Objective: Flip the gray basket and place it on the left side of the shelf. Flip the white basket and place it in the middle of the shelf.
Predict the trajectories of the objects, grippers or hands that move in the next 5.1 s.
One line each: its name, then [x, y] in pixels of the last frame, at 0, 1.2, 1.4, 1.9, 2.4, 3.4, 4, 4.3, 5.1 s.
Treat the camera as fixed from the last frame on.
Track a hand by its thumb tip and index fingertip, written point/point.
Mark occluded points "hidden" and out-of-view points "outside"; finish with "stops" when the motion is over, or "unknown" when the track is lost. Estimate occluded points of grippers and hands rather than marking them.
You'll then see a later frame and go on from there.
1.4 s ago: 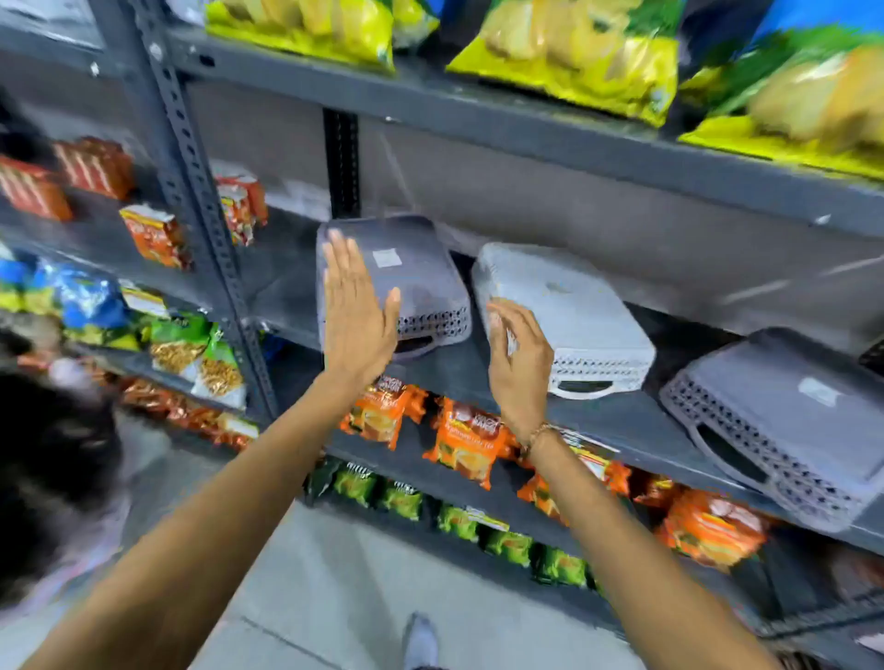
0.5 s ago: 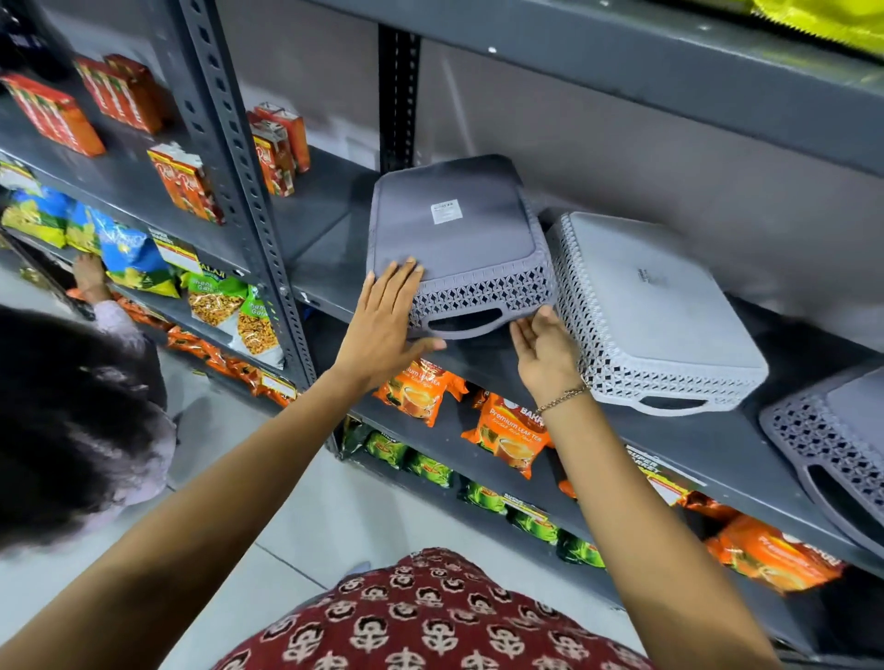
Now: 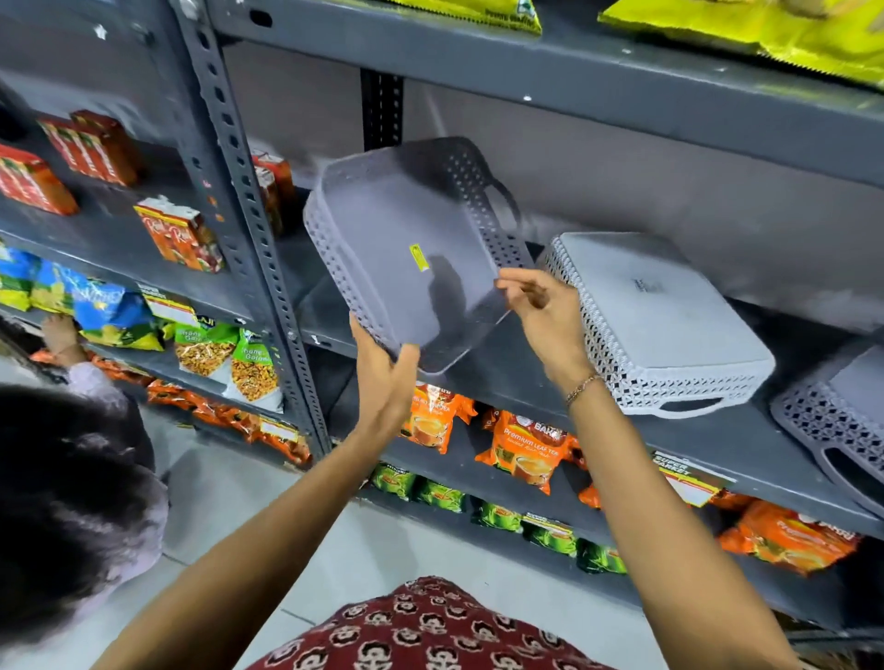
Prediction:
gray perforated plastic basket: [414, 253] [449, 277] [448, 277] [412, 270] stops
white perforated plastic basket: [655, 322] [655, 322] [655, 322] [655, 322] [651, 317] [688, 303] [665, 335] [659, 331] [655, 328]
left hand: [411, 343]/[363, 299] [365, 313]/[352, 312] [359, 310]/[351, 316] [496, 326]/[501, 266] [670, 408]/[685, 347] [720, 410]/[678, 339] [674, 366]/[617, 322] [717, 413]/[697, 401] [626, 378]/[620, 376]
right hand: [510, 291]/[499, 274] [461, 325]/[460, 324] [452, 325]/[454, 325] [579, 304]/[571, 302] [752, 415]/[750, 418] [815, 375]/[800, 350] [758, 397]/[746, 385] [773, 387]/[758, 385] [693, 393]/[689, 394]

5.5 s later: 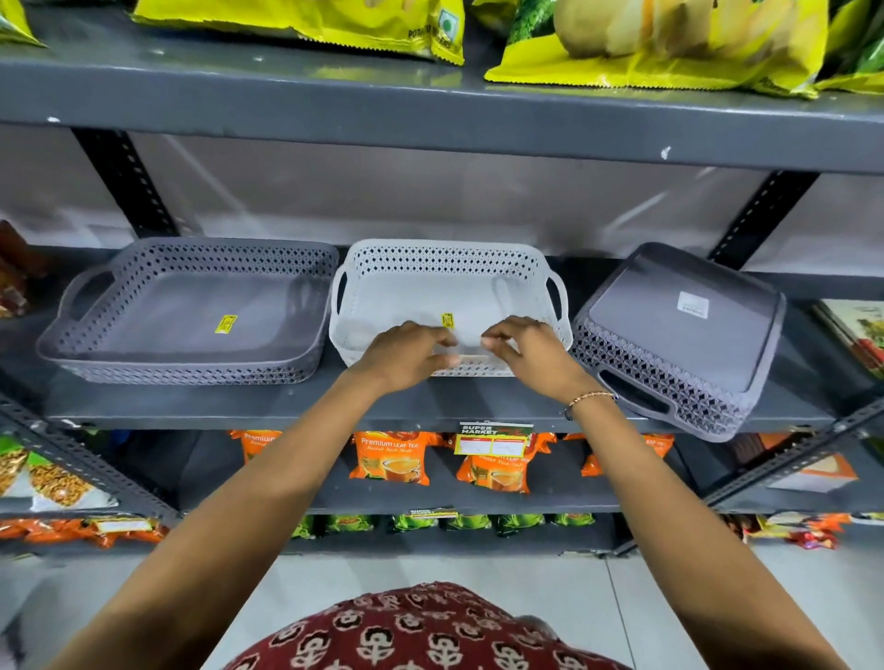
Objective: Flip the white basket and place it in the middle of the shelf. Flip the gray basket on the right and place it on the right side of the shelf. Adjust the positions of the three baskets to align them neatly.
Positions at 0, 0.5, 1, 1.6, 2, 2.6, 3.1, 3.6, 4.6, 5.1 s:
white perforated plastic basket: [449, 304] [450, 309] [450, 309] [450, 309] [450, 309] [450, 309] [450, 309] [450, 309] [482, 307] [484, 315]
gray perforated plastic basket: [678, 336] [678, 336] [665, 330] [694, 290] [659, 305] [660, 307] [666, 315] [670, 316] [678, 312] [683, 319]
left hand: [464, 357]/[460, 344] [670, 395]/[676, 339] [685, 423]/[697, 340] [762, 320]/[705, 299] [650, 302]/[631, 315] [736, 374]/[720, 369] [645, 370]/[655, 366] [589, 358]/[557, 338] [556, 364]/[564, 344] [557, 373]/[564, 353]
right hand: [493, 338]/[492, 337] [823, 374]/[809, 372] [779, 385]/[758, 378] [829, 350]/[817, 323] [773, 365]/[753, 357] [766, 360]/[750, 359] [709, 363]/[709, 366] [677, 379]/[672, 364] [681, 369]/[666, 361] [682, 379]/[671, 371]

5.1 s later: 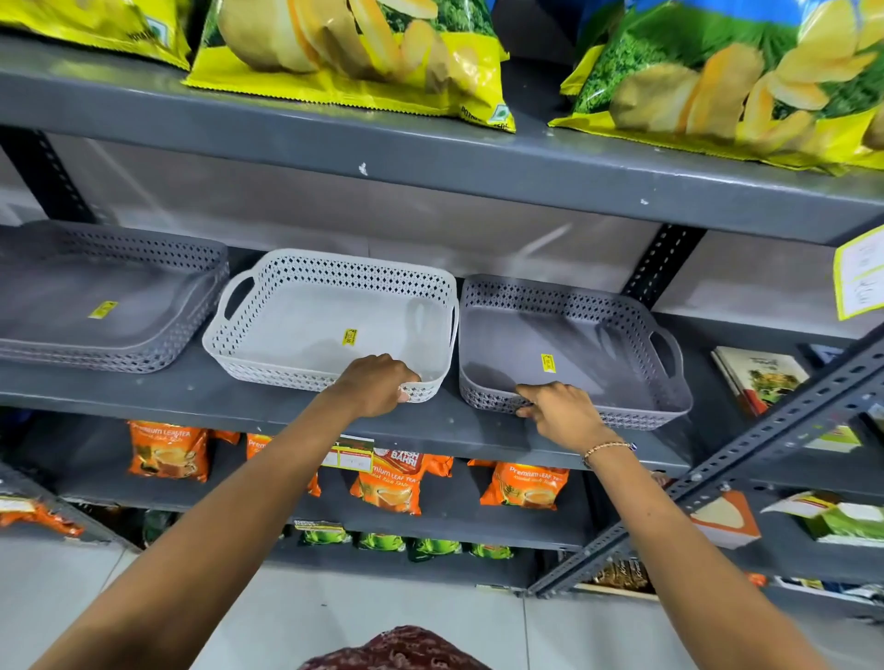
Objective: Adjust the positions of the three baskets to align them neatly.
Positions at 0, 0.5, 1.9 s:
left hand: [401, 389]/[419, 370] [341, 345]/[350, 340] [166, 366]/[155, 366]
right hand: [525, 407]/[521, 398] [409, 343]/[410, 332] [240, 368]/[238, 355]

